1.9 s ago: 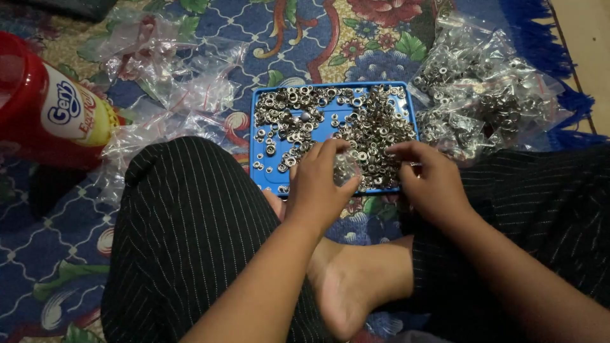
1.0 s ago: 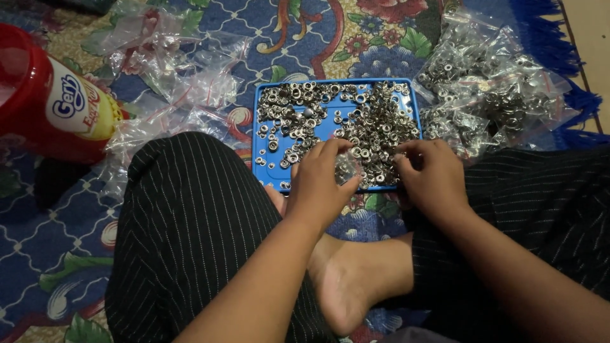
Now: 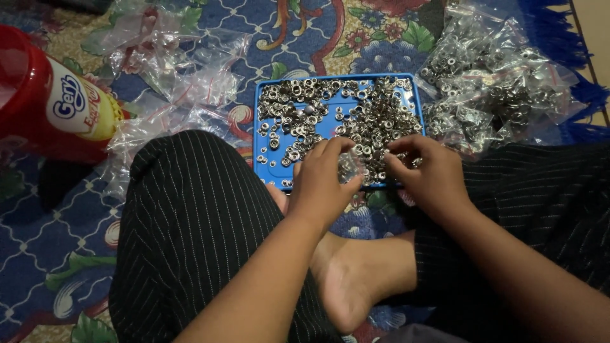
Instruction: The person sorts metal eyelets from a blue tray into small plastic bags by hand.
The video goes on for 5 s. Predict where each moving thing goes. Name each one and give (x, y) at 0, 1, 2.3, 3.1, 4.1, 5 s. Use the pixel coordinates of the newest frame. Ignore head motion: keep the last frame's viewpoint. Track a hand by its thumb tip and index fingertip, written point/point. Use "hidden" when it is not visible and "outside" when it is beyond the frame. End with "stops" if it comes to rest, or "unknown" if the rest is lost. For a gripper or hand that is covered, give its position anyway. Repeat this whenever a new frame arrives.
right hand: (386, 161)/(390, 150) (407, 151)/(410, 138) (401, 165)/(400, 153) (386, 169)/(385, 162) (386, 171)/(363, 156) (419, 164)/(415, 149)

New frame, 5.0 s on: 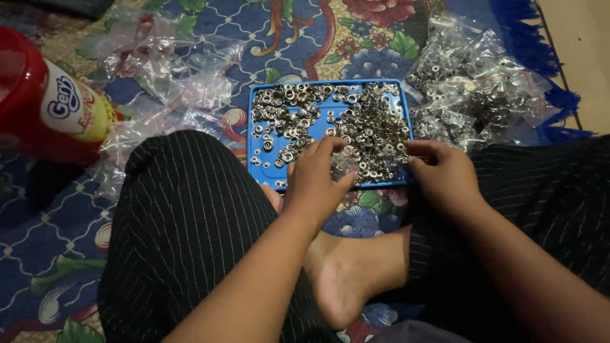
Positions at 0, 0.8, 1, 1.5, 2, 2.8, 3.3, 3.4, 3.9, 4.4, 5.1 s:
left hand: (352, 176)/(345, 146) (351, 176)/(344, 146) (351, 177)/(343, 146) (350, 175)/(340, 145) (361, 185)/(356, 151) (358, 180)/(352, 147) (352, 169)/(340, 140) (353, 170)/(340, 140) (355, 174)/(343, 144) (353, 175)/(343, 144) (350, 170)/(343, 140)
right hand: (410, 164)/(406, 150) (395, 179)/(394, 163) (401, 166)/(400, 159) (408, 176)/(412, 164) (383, 175)/(385, 162) (396, 161)/(398, 150) (389, 201)/(383, 188) (389, 201)/(384, 190) (389, 174)/(388, 166) (404, 161)/(400, 140) (393, 129)/(385, 116)

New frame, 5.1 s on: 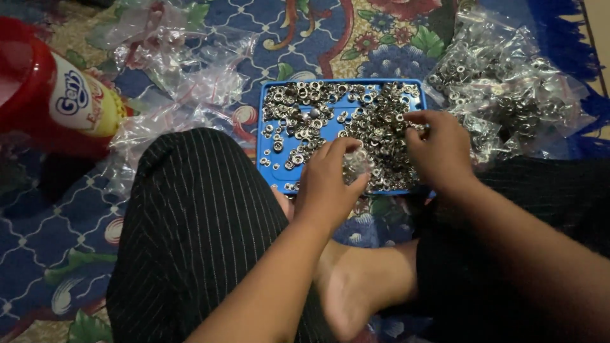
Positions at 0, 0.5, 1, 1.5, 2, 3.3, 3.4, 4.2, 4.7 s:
small clear plastic bag of eyelets: (356, 165) (340, 152) (348, 155) (358, 170) (359, 173) (332, 154) (332, 153) (344, 157) (349, 162)
left hand: (363, 178)/(357, 147) (350, 159)/(339, 133) (357, 164)/(346, 140) (361, 188)/(360, 153) (363, 189)/(362, 156) (343, 153)/(330, 137) (343, 153)/(330, 138) (354, 162)/(342, 143) (358, 164)/(349, 145)
right hand: (410, 135)/(402, 121) (408, 118)/(403, 106) (399, 124)/(404, 121) (370, 168)/(371, 166) (373, 176)/(368, 175) (413, 110)/(400, 98) (407, 108)/(397, 94) (395, 137)/(398, 123) (399, 151)/(402, 142)

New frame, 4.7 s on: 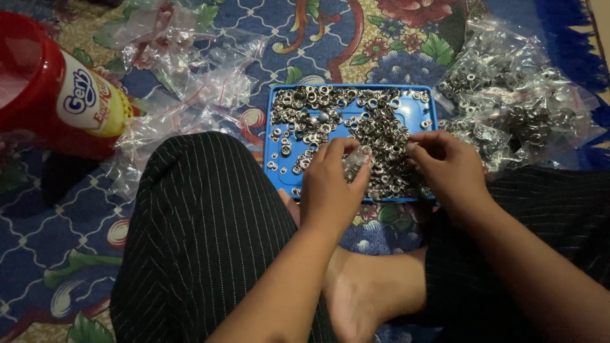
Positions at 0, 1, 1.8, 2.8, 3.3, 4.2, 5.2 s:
small clear plastic bag of eyelets: (356, 163) (361, 164) (361, 167) (362, 167) (367, 173) (358, 167) (363, 173)
left hand: (365, 166)/(356, 147) (370, 178)/(362, 149) (372, 179)/(361, 148) (372, 180)/(361, 147) (374, 188)/(367, 152) (366, 181)/(359, 149) (371, 185)/(368, 154)
right hand: (406, 152)/(408, 143) (397, 170)/(400, 153) (402, 160)/(406, 145) (392, 152)/(392, 147) (398, 165)/(400, 158) (374, 158)/(372, 146) (375, 169)/(377, 162)

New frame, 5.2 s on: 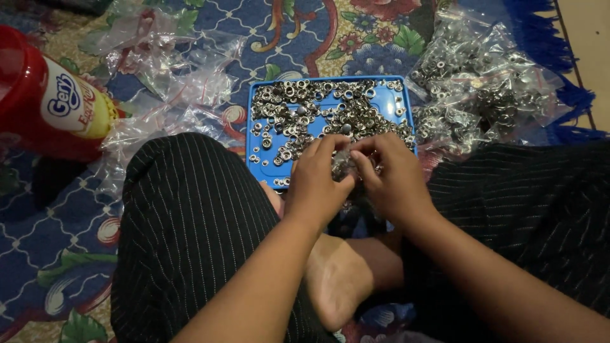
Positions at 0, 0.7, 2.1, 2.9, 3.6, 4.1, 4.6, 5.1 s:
small clear plastic bag of eyelets: (343, 164) (346, 159) (335, 151) (346, 155) (335, 148) (329, 147) (323, 144) (328, 147)
left hand: (351, 175)/(347, 145) (361, 169)/(345, 144) (350, 160)/(333, 133) (359, 159)/(347, 136) (348, 152)/(330, 131) (346, 150)/(327, 131) (339, 148)/(320, 127) (342, 156)/(324, 134)
right hand: (354, 159)/(356, 152) (373, 159)/(364, 147) (389, 143)/(378, 121) (400, 170)/(378, 157) (388, 174)/(375, 165) (371, 183)/(367, 172) (382, 161)/(384, 153) (364, 183)/(360, 176)

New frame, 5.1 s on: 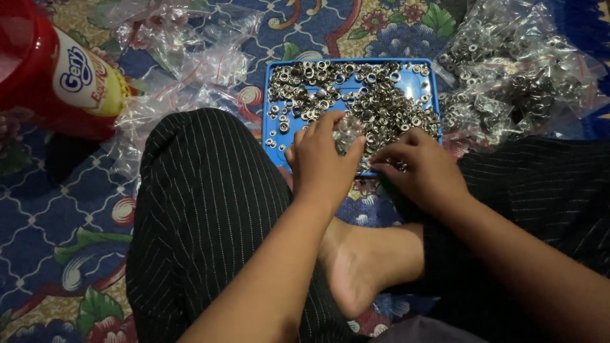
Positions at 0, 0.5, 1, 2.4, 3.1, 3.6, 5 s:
small clear plastic bag of eyelets: (347, 132) (344, 134) (345, 135) (349, 140) (373, 158) (375, 157) (382, 180)
left hand: (362, 142)/(344, 118) (360, 139)/(341, 117) (361, 142)/(341, 118) (364, 148)/(346, 123) (377, 173)/(379, 138) (376, 173)/(381, 139) (381, 163)/(378, 157)
right hand: (382, 171)/(378, 163) (384, 167)/(381, 155) (374, 168)/(373, 154) (365, 152)/(370, 150) (381, 162)/(387, 150) (384, 165)/(382, 154) (393, 167)/(402, 146)

